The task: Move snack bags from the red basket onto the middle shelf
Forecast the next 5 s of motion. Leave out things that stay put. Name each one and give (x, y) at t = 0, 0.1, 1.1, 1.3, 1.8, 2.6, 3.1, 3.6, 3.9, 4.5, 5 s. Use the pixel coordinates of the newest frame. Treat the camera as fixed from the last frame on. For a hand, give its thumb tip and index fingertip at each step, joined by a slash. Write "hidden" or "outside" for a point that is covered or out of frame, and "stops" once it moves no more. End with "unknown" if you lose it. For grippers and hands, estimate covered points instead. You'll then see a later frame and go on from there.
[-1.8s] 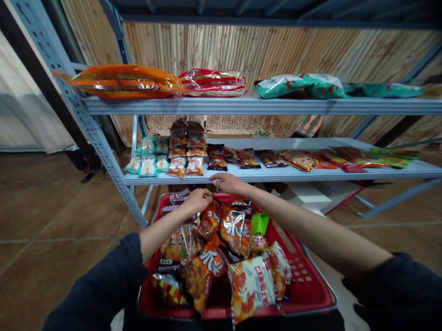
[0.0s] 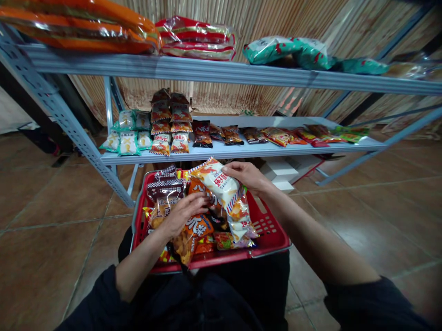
white and orange twin-pack snack bag: (229, 198) (227, 196) (192, 185) (192, 187) (187, 188) (201, 181) (192, 185) (181, 188) (188, 185) (189, 178) (191, 174)
left hand: (202, 200)/(208, 195) (205, 203)/(209, 195) (187, 185)/(183, 176) (183, 186)/(183, 179) (169, 187)/(171, 183) (156, 191)/(158, 187) (175, 185)/(179, 191) (181, 189)/(186, 186) (186, 189)/(191, 183) (185, 173)/(191, 172) (184, 170)/(190, 171)
right hand: (223, 169)/(224, 172) (219, 165)/(220, 170) (216, 197)/(206, 186) (219, 199)/(209, 190) (220, 197)/(207, 185) (232, 170)/(225, 167) (203, 159)/(199, 159) (197, 157)/(185, 147) (205, 173)/(206, 159) (200, 205)/(196, 188) (201, 207)/(198, 185)

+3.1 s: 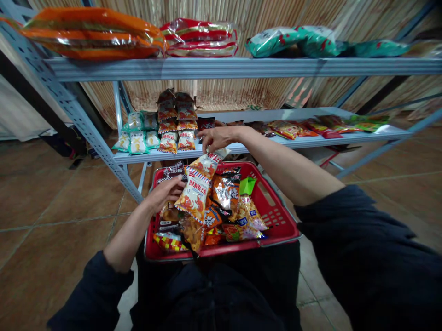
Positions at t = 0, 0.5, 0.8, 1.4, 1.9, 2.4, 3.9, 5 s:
white and orange twin-pack snack bag: (200, 179) (190, 182) (196, 179) (196, 172) (198, 168) (197, 165) (201, 167) (204, 176)
left hand: (184, 178)/(188, 185) (190, 182)/(194, 180) (195, 183)/(199, 178) (193, 167)/(199, 167) (192, 165)/(198, 165) (193, 162)/(194, 159) (198, 162)/(192, 155) (185, 136)/(183, 136)
right hand: (210, 154)/(206, 154) (204, 152)/(192, 143) (213, 167)/(213, 154) (208, 196)/(204, 182) (209, 198)/(206, 178) (210, 198)/(208, 175) (208, 151)/(202, 154) (204, 170)/(203, 169)

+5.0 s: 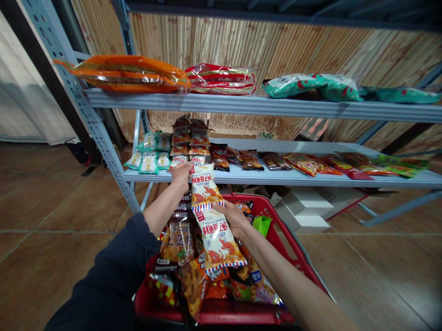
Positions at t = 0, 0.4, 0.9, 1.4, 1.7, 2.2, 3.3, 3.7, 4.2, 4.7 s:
white and orange twin-pack snack bag: (211, 211) (209, 211) (211, 208) (211, 207) (211, 203) (213, 189) (213, 179) stops
left hand: (196, 165)/(194, 164) (204, 166)/(202, 166) (203, 164)/(206, 164) (210, 162)/(210, 164) (207, 154)/(204, 157) (209, 194)/(211, 197) (217, 218)/(214, 216) (206, 213)/(207, 217) (206, 218)/(208, 217) (203, 224)/(202, 221)
right hand: (211, 205)/(210, 202) (210, 208)/(210, 204) (211, 204)/(210, 202) (212, 203)/(211, 200) (212, 201)/(211, 197) (217, 189)/(217, 185) (217, 178)/(219, 175) stops

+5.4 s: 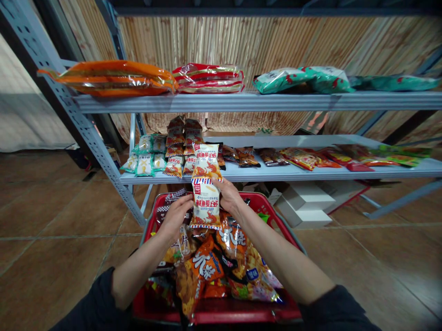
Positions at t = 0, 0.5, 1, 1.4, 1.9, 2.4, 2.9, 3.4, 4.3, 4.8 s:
white and orange twin-pack snack bag: (206, 182) (205, 188) (205, 190) (206, 190) (205, 189) (203, 189) (205, 181) (192, 182) (187, 182) (187, 178)
left hand: (195, 202)/(196, 195) (199, 182)/(199, 182) (200, 180)/(199, 180) (197, 179)/(198, 179) (197, 181)/(197, 180) (193, 177)/(195, 180) (202, 182)/(199, 173) (199, 177)/(195, 173) (177, 174)/(182, 174) unknown
right hand: (210, 179)/(212, 176) (209, 184)/(210, 181) (211, 185)/(210, 183) (212, 182)/(210, 182) (212, 182)/(211, 180) (211, 180)/(209, 179) (210, 176)/(207, 172) (190, 189)/(192, 170) (202, 205)/(197, 197) (215, 210)/(218, 213)

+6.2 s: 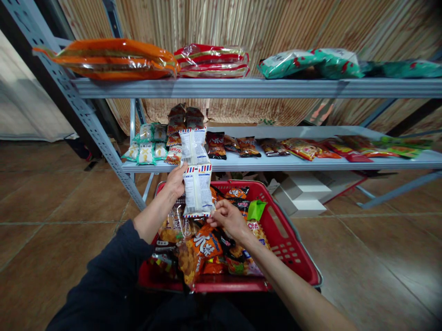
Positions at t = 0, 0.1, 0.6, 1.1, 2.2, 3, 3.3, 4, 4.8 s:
white and orange twin-pack snack bag: (197, 170) (196, 171) (198, 172) (206, 172) (212, 169) (210, 171) (210, 171) (204, 178) (202, 181)
left hand: (188, 163)/(191, 164) (188, 163)/(191, 164) (189, 164)/(192, 165) (201, 163)/(204, 165) (199, 203)/(202, 209) (201, 213)/(203, 217) (201, 215)/(205, 215) (192, 162)/(193, 164) (191, 138)/(189, 143)
right hand: (210, 212)/(217, 210) (210, 212)/(217, 211) (217, 189)/(215, 184) (208, 168)/(208, 167) (217, 164)/(212, 165) (214, 168)/(211, 166) (214, 168)/(212, 167) (206, 173)/(204, 171) (204, 176)/(202, 174)

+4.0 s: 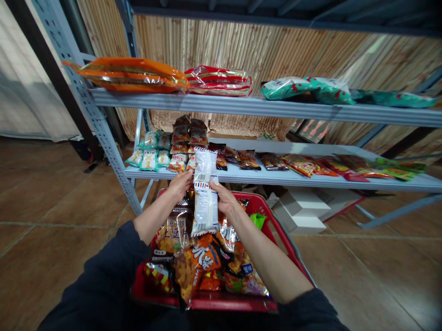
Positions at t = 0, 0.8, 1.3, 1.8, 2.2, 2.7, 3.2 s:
left hand: (194, 171)/(196, 173) (195, 148)/(192, 152) unknown

